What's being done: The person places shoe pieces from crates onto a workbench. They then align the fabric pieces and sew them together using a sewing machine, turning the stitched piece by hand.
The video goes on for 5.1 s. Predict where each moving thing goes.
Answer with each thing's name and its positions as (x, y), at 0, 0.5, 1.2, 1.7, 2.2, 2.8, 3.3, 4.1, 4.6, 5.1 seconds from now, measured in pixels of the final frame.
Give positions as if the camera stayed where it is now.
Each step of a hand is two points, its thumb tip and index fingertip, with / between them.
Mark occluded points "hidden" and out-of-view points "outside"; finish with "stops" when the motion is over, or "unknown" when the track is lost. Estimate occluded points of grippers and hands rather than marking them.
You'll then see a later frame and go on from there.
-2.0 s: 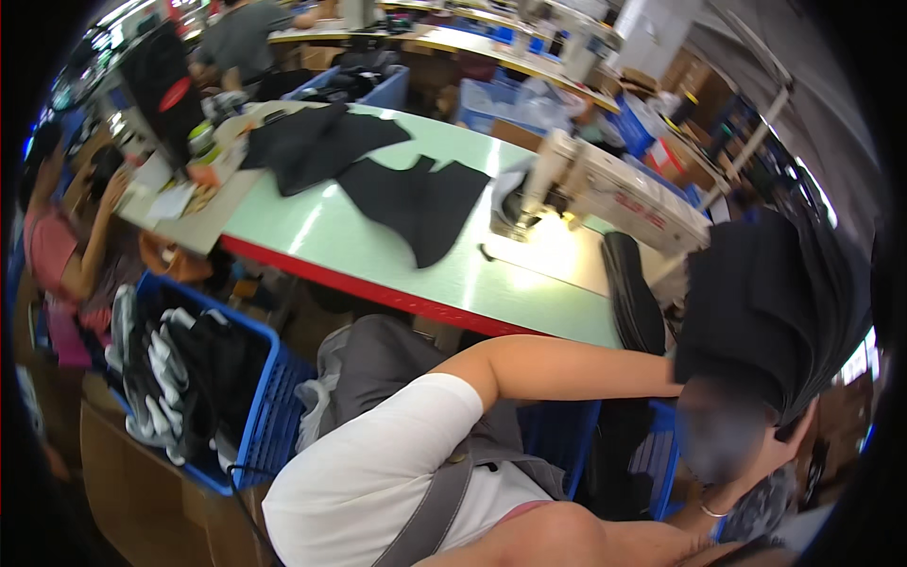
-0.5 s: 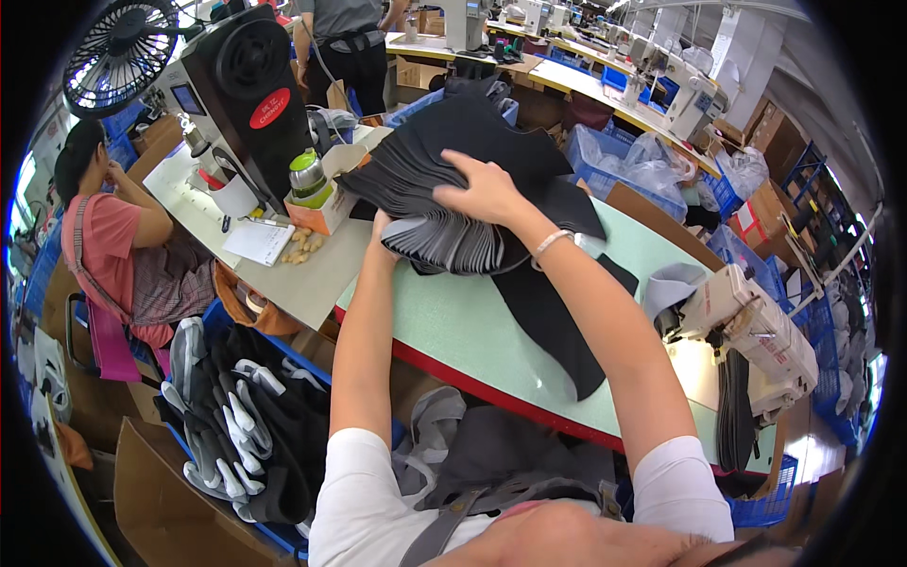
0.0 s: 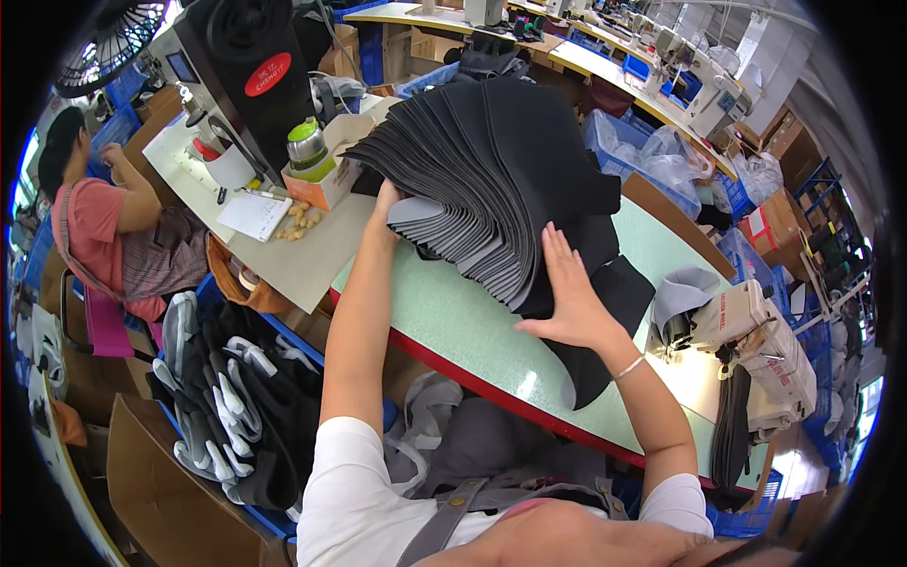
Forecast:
thick stack of black fabric uppers: (475, 184) (481, 132) (474, 106) (464, 146) (478, 148) (485, 158) stops
black fabric shoe upper piece: (602, 326) (602, 326) (602, 326) (602, 326) (602, 326) (582, 319) (588, 327) (554, 338) (543, 361) (544, 407)
black sole-shaped fabric piece: hidden hidden hidden hidden hidden hidden hidden (727, 421) (719, 422) (699, 402)
left hand: (402, 157)/(426, 158) (446, 157)/(483, 141) (433, 143)/(454, 135) (409, 226)/(387, 196) (476, 213)/(477, 170) (454, 189)/(443, 143) (555, 247)/(590, 201) (605, 374)/(610, 328) (612, 340)/(626, 315) (617, 394)/(636, 361)
right hand: (523, 313)/(546, 229) (500, 165)/(455, 96) (500, 144)/(451, 76) (477, 218)/(437, 157) (531, 261)/(535, 206) (570, 379)/(566, 347) (603, 432)/(606, 400) (726, 408)/(736, 397) (726, 393)/(734, 388) (679, 399)/(679, 383)

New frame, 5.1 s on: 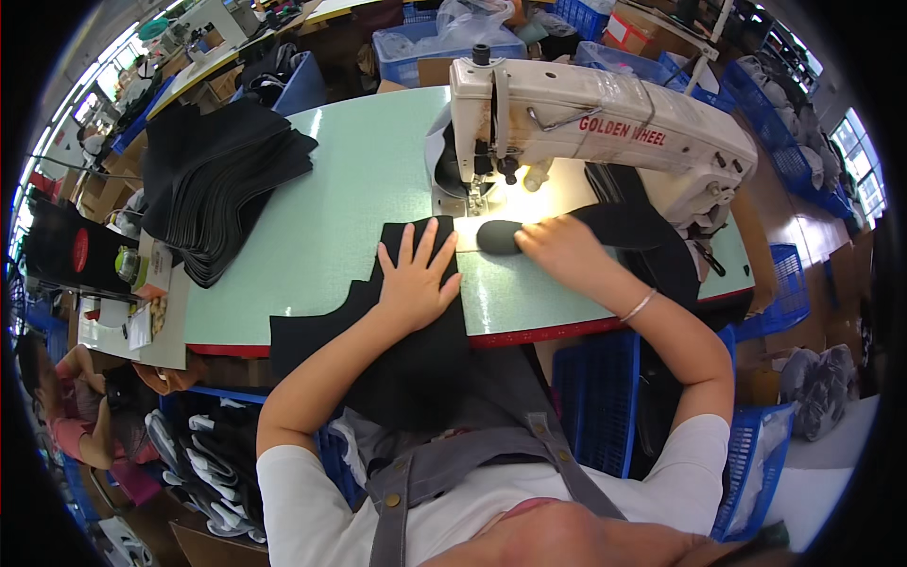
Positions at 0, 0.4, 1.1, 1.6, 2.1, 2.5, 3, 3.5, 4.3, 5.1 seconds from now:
black fabric shoe upper piece: (390, 333) (401, 323) (414, 326) (415, 323) (417, 317) (415, 316) (416, 316) (415, 316) hidden (415, 316)
left hand: (455, 279)/(452, 235) (475, 275)/(468, 222) (486, 288)/(474, 232) (487, 282)/(474, 225) (486, 270)/(472, 214) stops
right hand: (544, 241)/(530, 224) (507, 236)/(485, 218) (510, 244)/(496, 222) (510, 241)/(493, 217) (502, 223)/(493, 208) (502, 223)/(494, 210) (506, 225)/(495, 209) (502, 220)/(492, 205) (502, 230)/(492, 216) (501, 225)/(496, 213)

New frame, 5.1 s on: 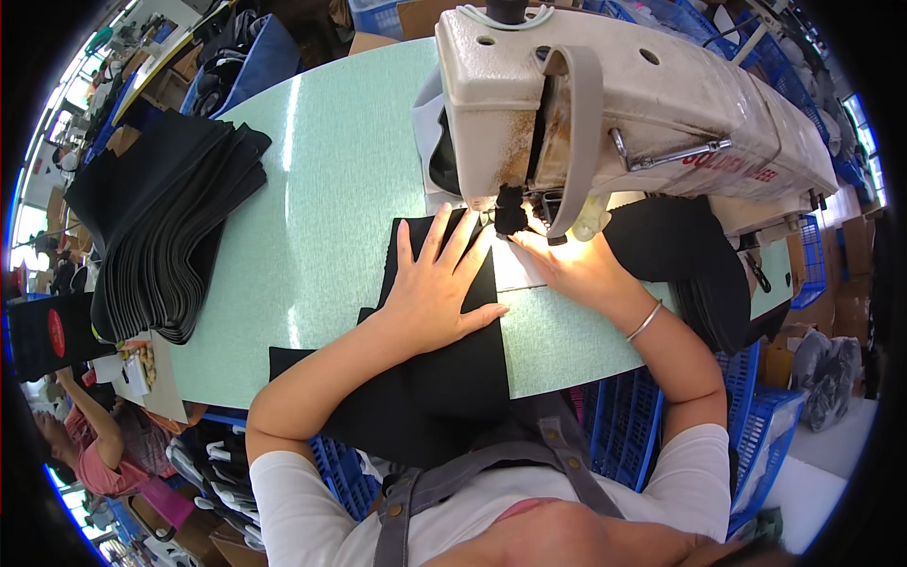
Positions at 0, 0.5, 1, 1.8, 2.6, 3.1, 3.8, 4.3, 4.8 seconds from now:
black fabric shoe upper piece: (421, 357) (417, 353) (418, 349) (419, 342) (418, 319) (408, 302) (400, 266) (403, 265) (394, 236)
black sole-shaped fabric piece: (616, 241) (620, 240) (617, 245) (592, 285) (549, 307) (544, 295) (532, 267) (534, 259) (521, 240)
left hand: (498, 310)/(482, 235) (471, 346)/(482, 246) (475, 337)/(480, 239) (479, 331)/(486, 241) (478, 344)/(485, 242) (449, 371)/(488, 273) (456, 360)/(486, 311) (468, 392)/(471, 386) (463, 359)/(463, 356)
right hand: (525, 245)/(519, 229) (526, 244)/(523, 231) (538, 253)/(511, 228) (544, 252)/(516, 231) (527, 263)/(508, 229) (522, 284)/(514, 242) (524, 273)/(510, 243) (532, 281)/(513, 262) (541, 255)/(511, 242)

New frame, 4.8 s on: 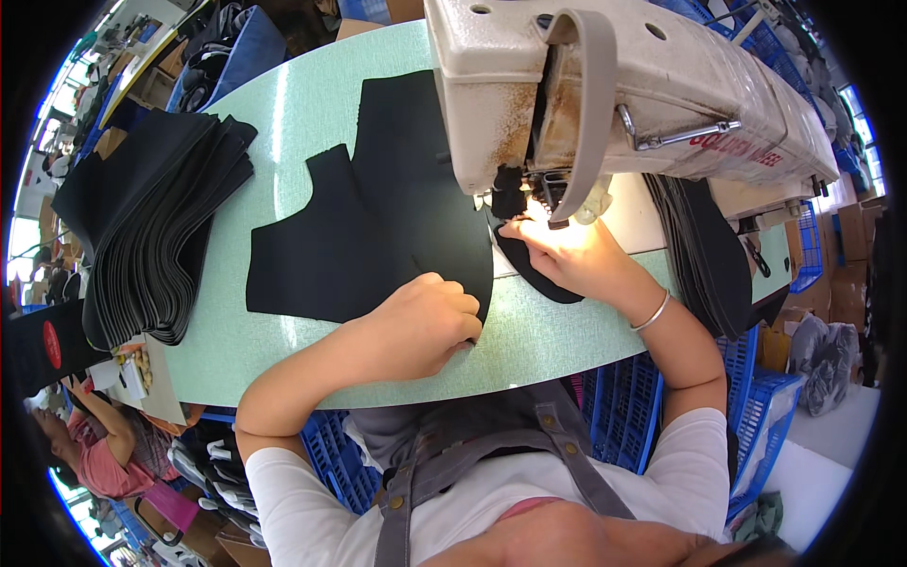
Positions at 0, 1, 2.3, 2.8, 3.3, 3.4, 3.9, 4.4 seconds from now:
black fabric shoe upper piece: (385, 224) (371, 177) (315, 197) stops
black sole-shaped fabric piece: (517, 224) (503, 204) hidden hidden hidden hidden hidden (505, 213)
grey stitched fabric bootie: hidden hidden outside outside outside outside outside (136, 198)
black thread snips: (758, 258) (758, 258) hidden hidden hidden hidden (755, 254) (810, 297)
left hand: (461, 348)/(461, 345) (466, 279)/(473, 275) (490, 47)/(501, 33) (524, 59)/(530, 48) (490, 32)/(508, 7) (503, 32)/(521, 3) (464, 16)/(459, 23) (214, 207)/(230, 157)
right hand: (538, 239)/(507, 227) (527, 235)/(519, 215) (748, 240)/(745, 226) (752, 259)/(754, 239) (755, 252)/(757, 239) (755, 252)/(758, 241) (751, 248)/(751, 241) (804, 289)/(799, 274)

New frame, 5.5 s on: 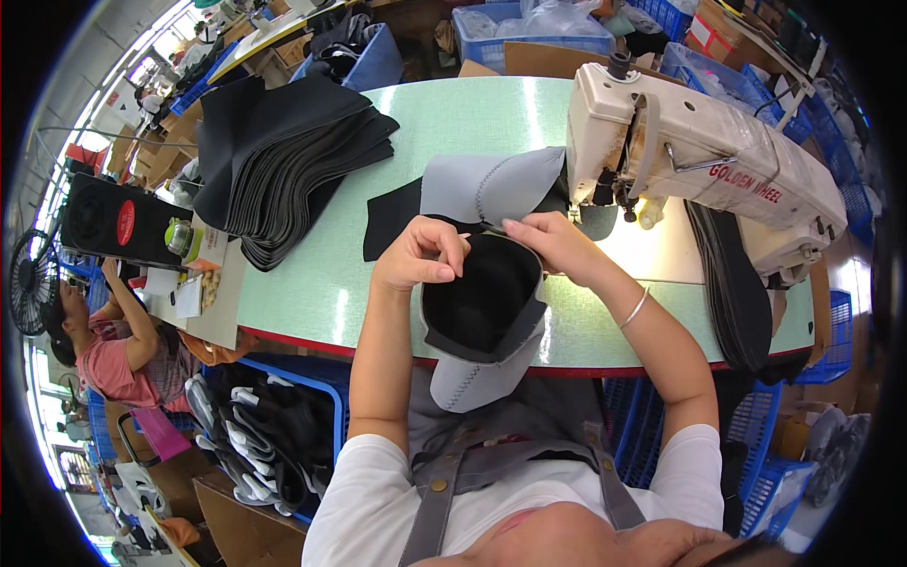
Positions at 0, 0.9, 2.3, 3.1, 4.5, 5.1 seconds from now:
grey stitched fabric bootie: (482, 315) (473, 320) (423, 310) (460, 369) (453, 361) (464, 405)
black thread snips: hidden (530, 231) (667, 275) stops
left hand: (452, 280)/(452, 272) (435, 269)/(438, 263) (322, 317)/(357, 292) (429, 430)/(480, 369) (480, 392)/(496, 336) (497, 422)/(496, 387)
right hand: (505, 225)/(521, 254) (535, 239)/(535, 259) (614, 305)/(598, 284) (504, 312)/(492, 307) (491, 448)/(484, 440) (489, 441)/(469, 431)

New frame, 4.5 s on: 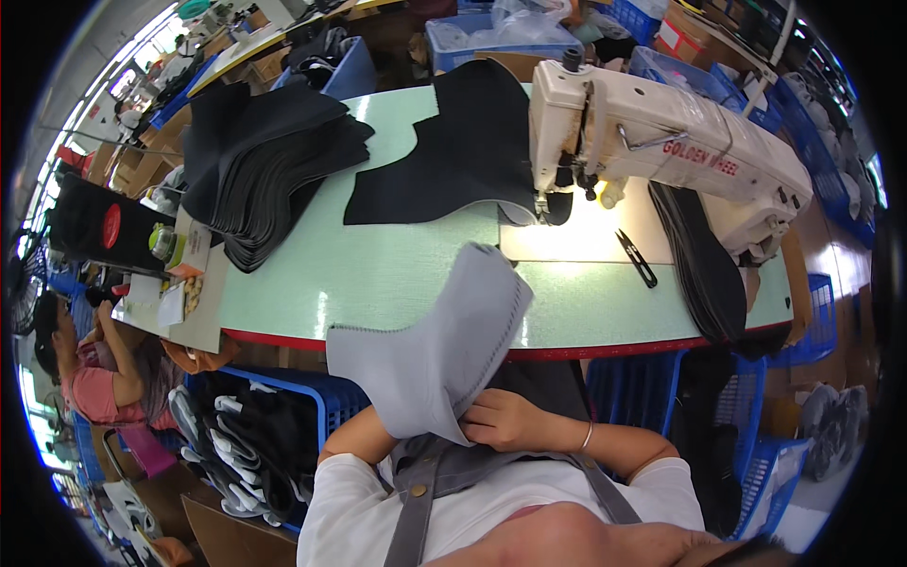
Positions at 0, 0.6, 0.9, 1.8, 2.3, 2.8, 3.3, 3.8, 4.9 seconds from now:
grey stitched fabric bootie: (432, 347) (446, 393) (445, 392) (552, 371) hidden hidden hidden hidden hidden
left hand: (459, 372)/(472, 318) (479, 406)/(476, 371) (465, 419)/(458, 395) (504, 416)/(499, 413) (470, 341)/(485, 328) (422, 239)/(455, 179) (521, 241)/(528, 234) (515, 245)/(529, 239) (525, 239)/(524, 239)
right hand: (476, 436)/(468, 428) (474, 430)/(453, 421) (487, 429)/(467, 405) (613, 356)/(630, 359) unknown

